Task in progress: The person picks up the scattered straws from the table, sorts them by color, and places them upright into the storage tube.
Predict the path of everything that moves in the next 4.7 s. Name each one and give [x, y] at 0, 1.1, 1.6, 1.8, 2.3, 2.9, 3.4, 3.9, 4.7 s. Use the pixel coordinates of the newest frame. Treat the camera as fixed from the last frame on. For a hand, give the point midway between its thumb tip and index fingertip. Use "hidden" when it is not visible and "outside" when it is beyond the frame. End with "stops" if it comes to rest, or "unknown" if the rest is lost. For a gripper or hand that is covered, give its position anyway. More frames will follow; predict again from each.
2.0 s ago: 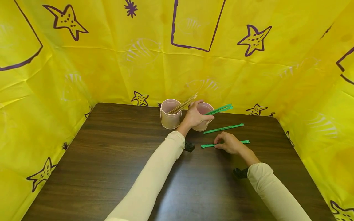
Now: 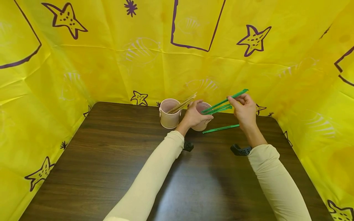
green wrapped straw: [223, 128] [223, 128] [223, 128] [223, 131] [225, 140] [222, 137] [231, 116] [237, 93] [218, 108]
right hand: [230, 96] [231, 113] [218, 129] [216, 134] [215, 141] [215, 138] [231, 110] [241, 88] [224, 97]

